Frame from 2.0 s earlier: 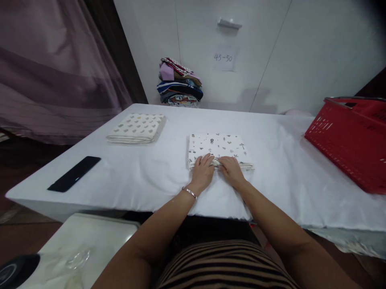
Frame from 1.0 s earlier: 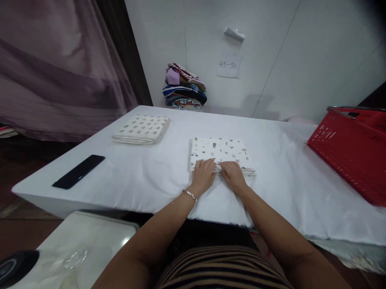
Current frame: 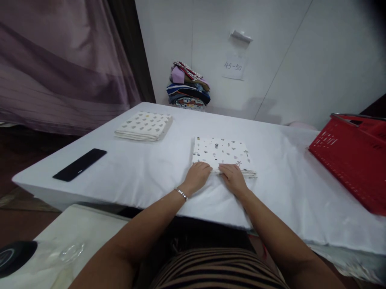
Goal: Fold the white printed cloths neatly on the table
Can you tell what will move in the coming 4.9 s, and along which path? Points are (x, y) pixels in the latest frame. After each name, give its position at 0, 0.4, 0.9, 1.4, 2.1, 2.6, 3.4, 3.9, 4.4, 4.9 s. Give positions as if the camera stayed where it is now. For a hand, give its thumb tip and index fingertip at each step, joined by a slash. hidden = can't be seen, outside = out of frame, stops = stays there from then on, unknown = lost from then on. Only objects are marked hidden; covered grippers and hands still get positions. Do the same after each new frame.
left hand: (209, 172)/(212, 171) (196, 171)/(198, 170) (203, 171)/(205, 171) (203, 172)/(205, 172) (196, 166)/(196, 164) (196, 168)/(198, 170) (195, 169)/(193, 166) (196, 170)/(194, 167) (193, 173)/(192, 174) (194, 172)/(193, 172)
right hand: (223, 173)/(217, 169) (223, 173)/(217, 169) (223, 173)/(217, 169) (218, 175)/(213, 164) (208, 174)/(203, 167) (208, 173)/(204, 169) (200, 171)/(195, 167) stops

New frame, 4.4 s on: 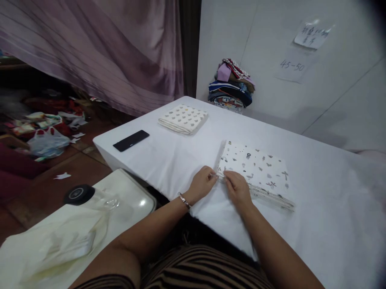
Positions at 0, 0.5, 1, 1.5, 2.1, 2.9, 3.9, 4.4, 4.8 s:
right hand: (227, 179)/(222, 174) (224, 178)/(221, 173) (221, 172)/(220, 177) (219, 177)/(218, 173) (223, 175)/(219, 172) stops

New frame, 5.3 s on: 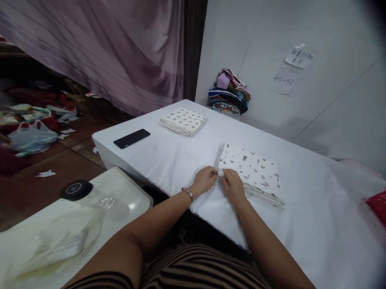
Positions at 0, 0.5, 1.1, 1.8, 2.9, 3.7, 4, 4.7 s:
left hand: (216, 176)/(217, 176) (216, 171)/(217, 176) (219, 172)/(216, 175) (220, 172)/(216, 175) (215, 176)/(215, 178) (242, 164)/(236, 156) (237, 156)/(232, 146) (237, 156)/(232, 146)
right hand: (222, 177)/(220, 172) (222, 177)/(218, 171) (265, 193)/(259, 186) (282, 191)/(284, 202) (280, 194)/(284, 196) (259, 174)/(260, 167) (258, 164)/(262, 159) (259, 164)/(262, 159)

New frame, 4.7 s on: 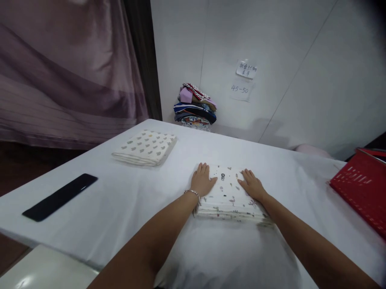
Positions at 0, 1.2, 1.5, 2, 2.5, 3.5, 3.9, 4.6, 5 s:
folded white cloth with small colorful prints: (228, 189) (228, 189) (228, 189) (231, 190) (248, 197) (251, 198) (252, 201) (247, 195) (244, 195)
left hand: (216, 178)/(209, 166) (218, 194)/(211, 181) (217, 193)/(211, 180) (207, 187)/(201, 179) (228, 229)/(228, 217) (219, 192)/(221, 183) (222, 190)/(221, 181) (237, 213)/(239, 201) (238, 214)/(238, 201)
right hand: (240, 180)/(242, 171) (230, 193)/(230, 182) (234, 192)/(233, 183) (258, 201)/(266, 192) (283, 196)/(288, 188) (226, 234)/(226, 206) (234, 228)/(234, 208) (255, 213)/(254, 198) (270, 205)/(271, 197)

